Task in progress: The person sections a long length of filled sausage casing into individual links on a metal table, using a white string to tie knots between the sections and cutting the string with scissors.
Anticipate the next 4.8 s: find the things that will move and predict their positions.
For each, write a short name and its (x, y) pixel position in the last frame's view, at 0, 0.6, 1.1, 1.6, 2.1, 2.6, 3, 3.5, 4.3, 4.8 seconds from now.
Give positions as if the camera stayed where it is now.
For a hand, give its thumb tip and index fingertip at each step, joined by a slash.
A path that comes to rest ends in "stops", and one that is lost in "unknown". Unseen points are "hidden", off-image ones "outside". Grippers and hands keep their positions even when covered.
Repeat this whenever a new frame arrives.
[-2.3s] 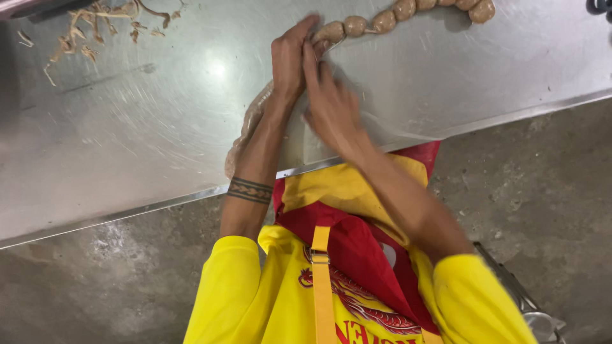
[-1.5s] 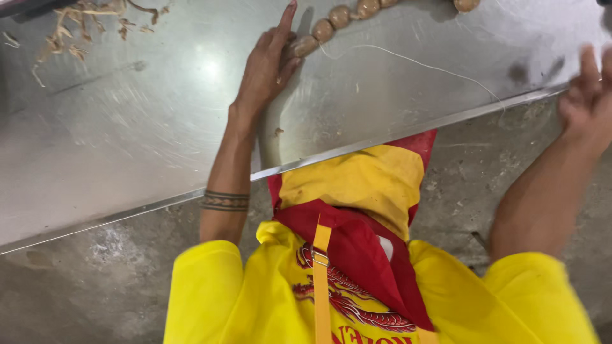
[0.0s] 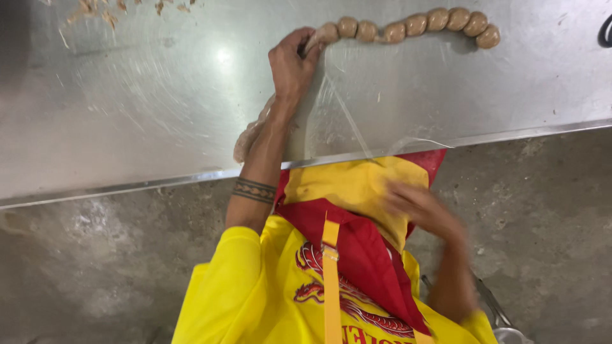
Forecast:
long chain of sausage links: (382, 34) (384, 33) (383, 41) (388, 42) (377, 35) (378, 40) (367, 35) (368, 38) (366, 31) (373, 51)
white string: (356, 129) (432, 91) (355, 139) (409, 138) (422, 126) (411, 113) (398, 141) (413, 75) (374, 127) (396, 139)
left hand: (319, 48)/(312, 32) (315, 75)/(318, 30) (305, 60)/(299, 46) (310, 73)/(323, 70) (308, 75)/(318, 60) (295, 69)/(279, 46) (286, 60)/(280, 46) (289, 93)/(277, 55) (293, 80)/(291, 72) (290, 65)/(286, 62)
right hand: (394, 204)/(391, 174) (601, 138)/(594, 135) (383, 192)/(384, 169) (530, 230)/(531, 223) (557, 220)/(579, 206) (309, 96)/(298, 68) (508, 243)/(501, 240) (590, 97)/(592, 72) (500, 247)/(491, 236) (468, 28)/outside

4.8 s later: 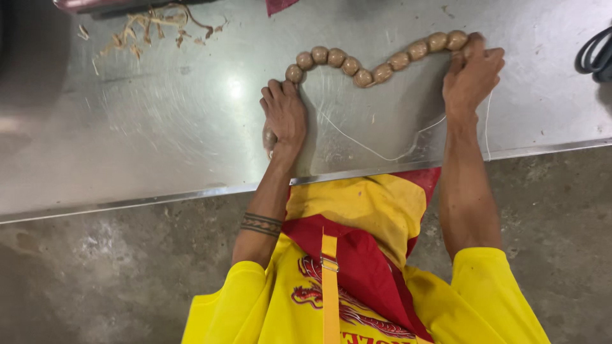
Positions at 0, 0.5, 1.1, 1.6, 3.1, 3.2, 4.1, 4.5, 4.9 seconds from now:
long chain of sausage links: (369, 78) (386, 63) (388, 74) (374, 79) (365, 85) (367, 82) (378, 69) (383, 69) (370, 67)
short sausage piece: hidden hidden hidden hidden hidden hidden hidden (270, 112) (256, 133)
white string: (392, 159) (418, 152) (397, 144) (405, 175) (413, 141) stops
dark-handled scissors: (597, 53) (597, 53) (597, 53) (597, 53) (597, 53) (597, 53) (308, 139) (456, 122) (589, 49)
left hand: (294, 89)/(290, 87) (288, 68)/(283, 71) (295, 97)/(293, 97) (284, 98)/(283, 94) (296, 101)/(290, 71) (296, 107)/(290, 78) (285, 118)/(281, 106) (287, 113)/(270, 95) (360, 84)/(356, 66)
right hand: (454, 60)/(482, 35) (569, 264)/(565, 258) (319, 149)/(310, 112) (540, 250)/(557, 235) outside outside (327, 136)/(319, 151) (455, 126)/(454, 121) (539, 93)/(561, 80)

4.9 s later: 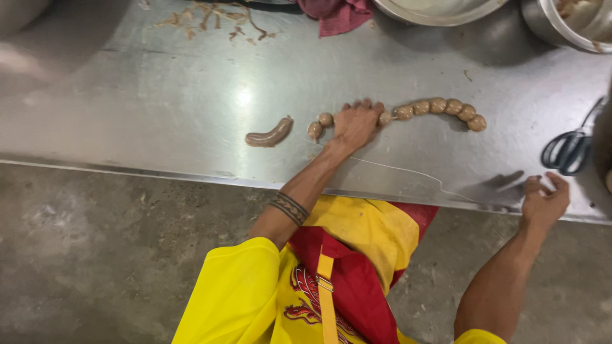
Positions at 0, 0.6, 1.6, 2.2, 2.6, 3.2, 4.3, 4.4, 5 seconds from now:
short sausage piece: (271, 137) (271, 137) (401, 155) (388, 84) (389, 84) (382, 112) (376, 119) (374, 120) (389, 136)
white string: (426, 175) (426, 175) (388, 172) (400, 184) (433, 152) (432, 167) (412, 174) (433, 177) (447, 247)
right hand: (532, 182)/(553, 176) (505, 185)/(511, 175) (391, 175)/(395, 150) (388, 223)/(375, 213) (435, 169)/(433, 165) (465, 197)/(454, 185) (435, 198)/(427, 190) (441, 203)/(432, 195) (510, 301)/(508, 295)

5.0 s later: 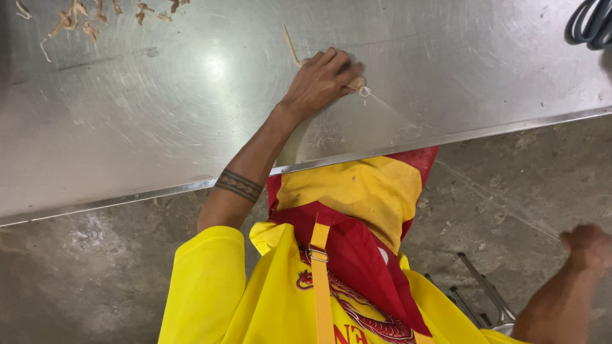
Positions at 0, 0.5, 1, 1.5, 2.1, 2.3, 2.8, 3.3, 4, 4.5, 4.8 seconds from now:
short sausage piece: (342, 76) (217, 48) (319, 120) (327, 79) (332, 49) (355, 40) (349, 39) (345, 34) (349, 51) (347, 52) (351, 55)
white string: (449, 168) (402, 144) (416, 173) (370, 160) (418, 108) (450, 137) (422, 52) (409, 132) (415, 74) (406, 137) (412, 159)
left hand: (351, 94)/(359, 69) (239, 49)/(238, 43) (328, 128)/(333, 110) (340, 90)/(341, 77) (343, 56)/(338, 39) (364, 46)/(361, 9) (347, 49)/(347, 11) (344, 40)/(345, 18) (342, 65)/(334, 19) (341, 61)/(334, 45) (340, 73)/(358, 68)
right hand: (529, 202)/(525, 195) (530, 163)/(530, 154) (473, 142)/(489, 123) (480, 80)/(502, 46) (473, 156)/(475, 143) (512, 209)/(506, 206) (426, 37)/outside (462, 206)/(454, 194) (427, 53)/(445, 37) (456, 203)/(450, 189) (473, 240)/(467, 232)

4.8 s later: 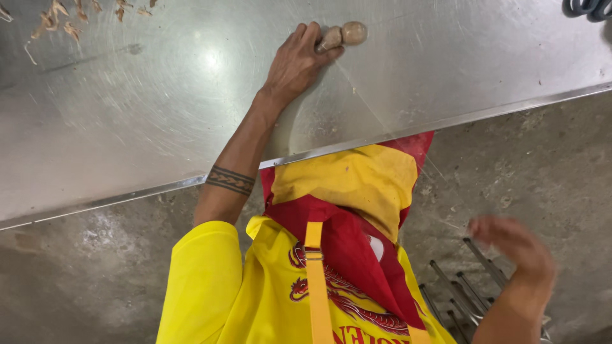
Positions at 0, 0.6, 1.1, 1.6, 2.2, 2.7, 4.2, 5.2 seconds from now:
short sausage piece: (334, 37) (332, 31) (339, 34) (337, 35) (347, 38) (344, 35) hidden (355, 42)
white string: (406, 145) (438, 52) (378, 112) (403, 155) (402, 128) (399, 106) (395, 108) (388, 151)
left hand: (323, 59)/(341, 51) (315, 69)/(330, 40) (311, 54)/(302, 38) (316, 73)/(334, 59) (324, 78)/(327, 62) (327, 63)/(322, 66) outside (374, 172)/(389, 178)
right hand: (471, 228)/(466, 220) outside (336, 143)/(339, 92) (483, 252)/(469, 245) (466, 173)/(463, 161) (343, 61)/(326, 30) (404, 134)/(405, 107) (417, 133)/(422, 126)

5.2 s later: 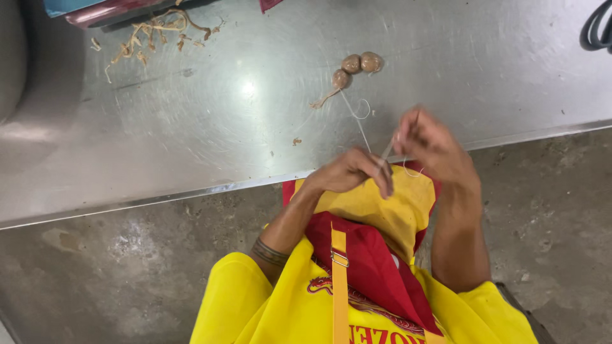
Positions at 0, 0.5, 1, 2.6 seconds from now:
short sausage piece: (351, 64) (361, 69) (349, 85) (338, 97)
white string: (375, 153) (371, 152) (401, 142) (391, 140)
dark-handled scissors: (599, 27) (599, 27) hidden (563, 30)
left hand: (366, 176)/(377, 180) (353, 102)/(330, 89) (316, 109)/(317, 98) (314, 121)/(314, 121)
right hand: (403, 141)/(407, 135) (385, 159)/(382, 150) (448, 169)/(440, 160) (558, 30)/(571, 23)

